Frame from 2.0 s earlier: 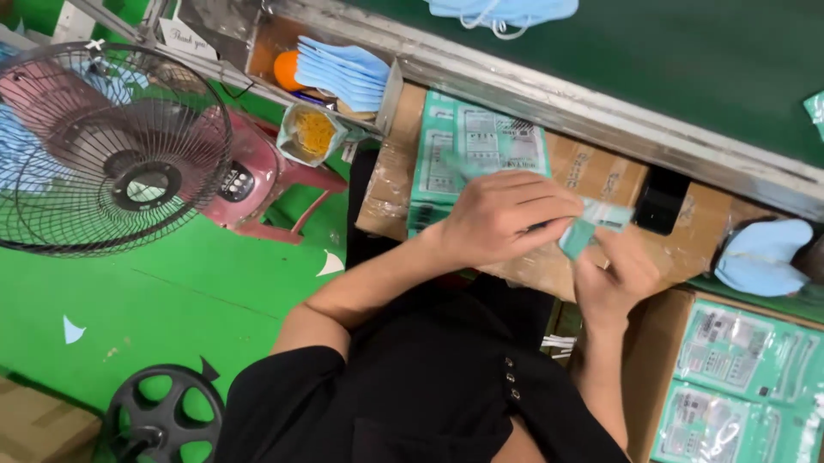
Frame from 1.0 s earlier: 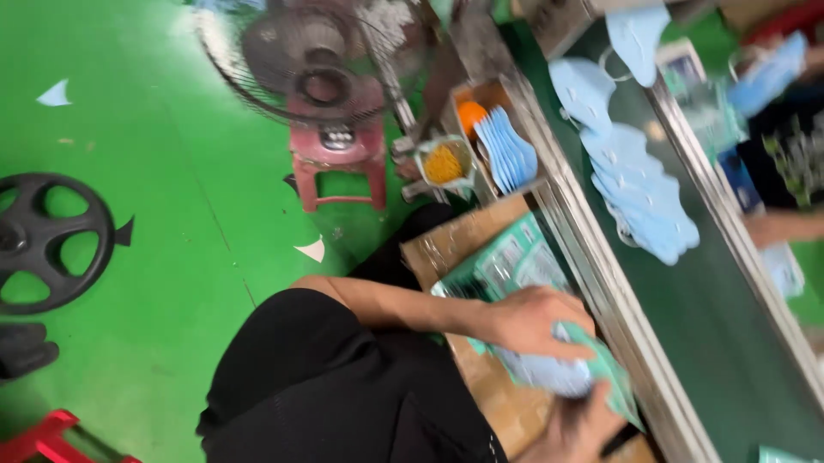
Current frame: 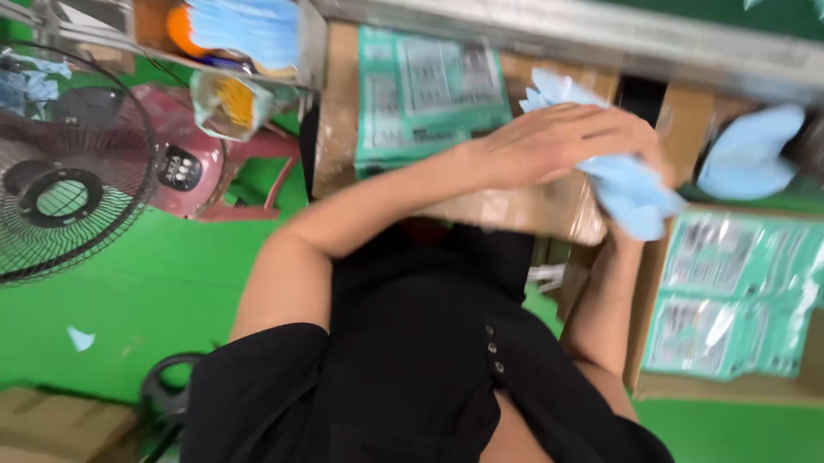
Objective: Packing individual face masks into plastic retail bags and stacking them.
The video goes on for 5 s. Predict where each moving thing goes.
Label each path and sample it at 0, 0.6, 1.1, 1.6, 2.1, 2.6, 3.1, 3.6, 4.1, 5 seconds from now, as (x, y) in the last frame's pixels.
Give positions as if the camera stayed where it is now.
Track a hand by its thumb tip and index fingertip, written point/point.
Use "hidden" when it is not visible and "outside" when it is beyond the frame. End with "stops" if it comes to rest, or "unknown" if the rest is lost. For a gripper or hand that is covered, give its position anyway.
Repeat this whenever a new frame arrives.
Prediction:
stack of blue face masks: (610, 161) (574, 189) (571, 184) (584, 183) (546, 123) (534, 159) (571, 165) (593, 99) (559, 116) (577, 171)
teal printed plastic retail bag: (451, 81) (451, 81) (451, 81) (451, 81) (452, 71) (523, 104) (541, 97) (536, 95) (542, 109) (559, 160)
left hand: (582, 154)/(621, 147) (548, 212)/(559, 142) (559, 199)/(566, 147) (535, 184)/(553, 151) (457, 108)/(464, 101) (508, 116)/(522, 106) (551, 157)/(534, 111) (557, 167)/(560, 150) (574, 249)/(580, 245) (555, 137)/(561, 121)
right hand: (585, 151)/(628, 115) (554, 202)/(629, 165) (549, 200)/(599, 169) (597, 198)/(612, 182) (583, 124)/(593, 106) (562, 150)/(568, 148) (610, 155)/(633, 137) (595, 167)/(585, 149) (601, 174)/(602, 160) (671, 187)/(676, 180)

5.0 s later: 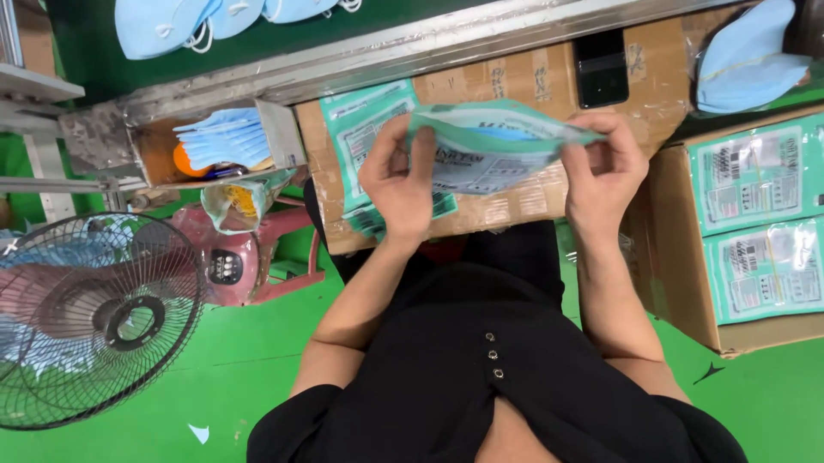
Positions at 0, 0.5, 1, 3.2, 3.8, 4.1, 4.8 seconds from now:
stack of blue face masks: (489, 154) (506, 183) (484, 189) hidden hidden hidden hidden
teal printed plastic retail bag: (493, 147) (509, 173) (489, 174) hidden hidden hidden hidden
stack of blue face masks: (219, 18) (219, 18) (219, 18) hidden (531, 142) (524, 157) (539, 125)
teal printed plastic retail bag: (373, 144) (373, 144) (373, 144) (373, 144) (373, 144) (373, 144) (341, 132)
left hand: (434, 136)/(432, 121) (454, 158)/(462, 147) (447, 153)/(445, 141) unknown
right hand: (575, 138)/(578, 130) (583, 131)/(584, 131) (541, 149)/(544, 150) (573, 90)/(588, 69) (521, 174)/(576, 101) (509, 187)/(573, 111) (588, 124)/(586, 107)

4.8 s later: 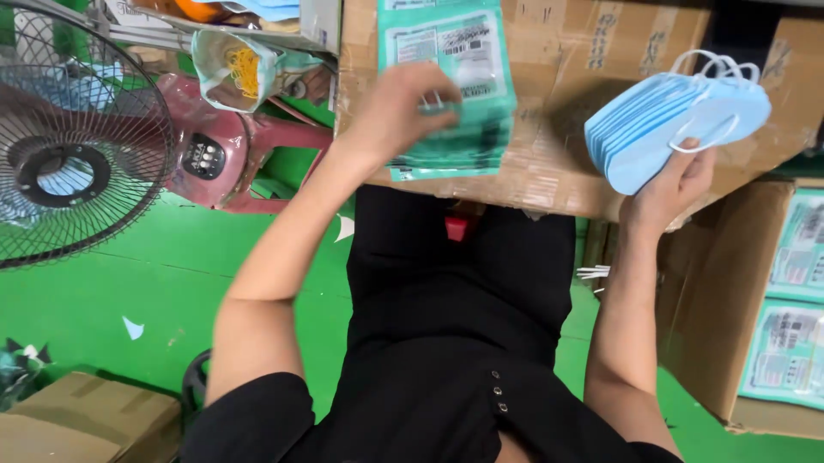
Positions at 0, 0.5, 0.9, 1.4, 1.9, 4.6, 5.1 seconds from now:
stack of blue face masks: (672, 126) (512, 123) (562, 144) (627, 127) (662, 93) hidden hidden
teal printed plastic retail bag: (444, 62) (446, 41) (549, 55) (566, 80) (592, 107) hidden hidden
left hand: (452, 105)/(454, 91) (460, 100)/(462, 88) (531, 101)/(530, 92) (556, 145)/(538, 108) (590, 230)/(595, 211) unknown
right hand: (695, 140)/(696, 120) (561, 115)/(569, 94) (566, 143)/(579, 132) (618, 141)/(651, 108) (617, 166)/(624, 145) (559, 95)/(542, 75) (652, 108)/(705, 70)

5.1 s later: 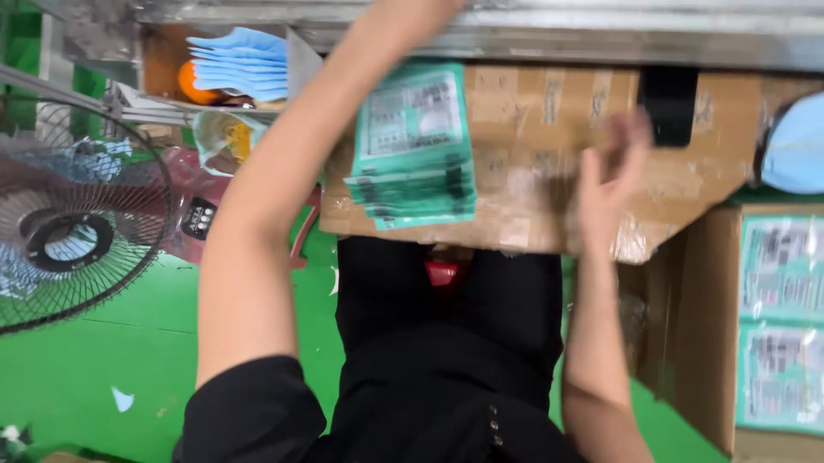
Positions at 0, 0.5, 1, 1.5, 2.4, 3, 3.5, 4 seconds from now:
stack of blue face masks: hidden (574, 178) (587, 198) (612, 166) (466, 195) (550, 170) (565, 139) hidden
teal printed plastic retail bag: (412, 116) (412, 116) (412, 116) (394, 129) (400, 128) (508, 120) (529, 140) (525, 197)
right hand: (578, 153)/(614, 119) (561, 205)/(647, 144) (563, 217)/(635, 162) (633, 180)/(659, 160) (480, 178)/(490, 169) (560, 171)/(591, 147) (563, 202)/(561, 190) (582, 231)/(598, 225)

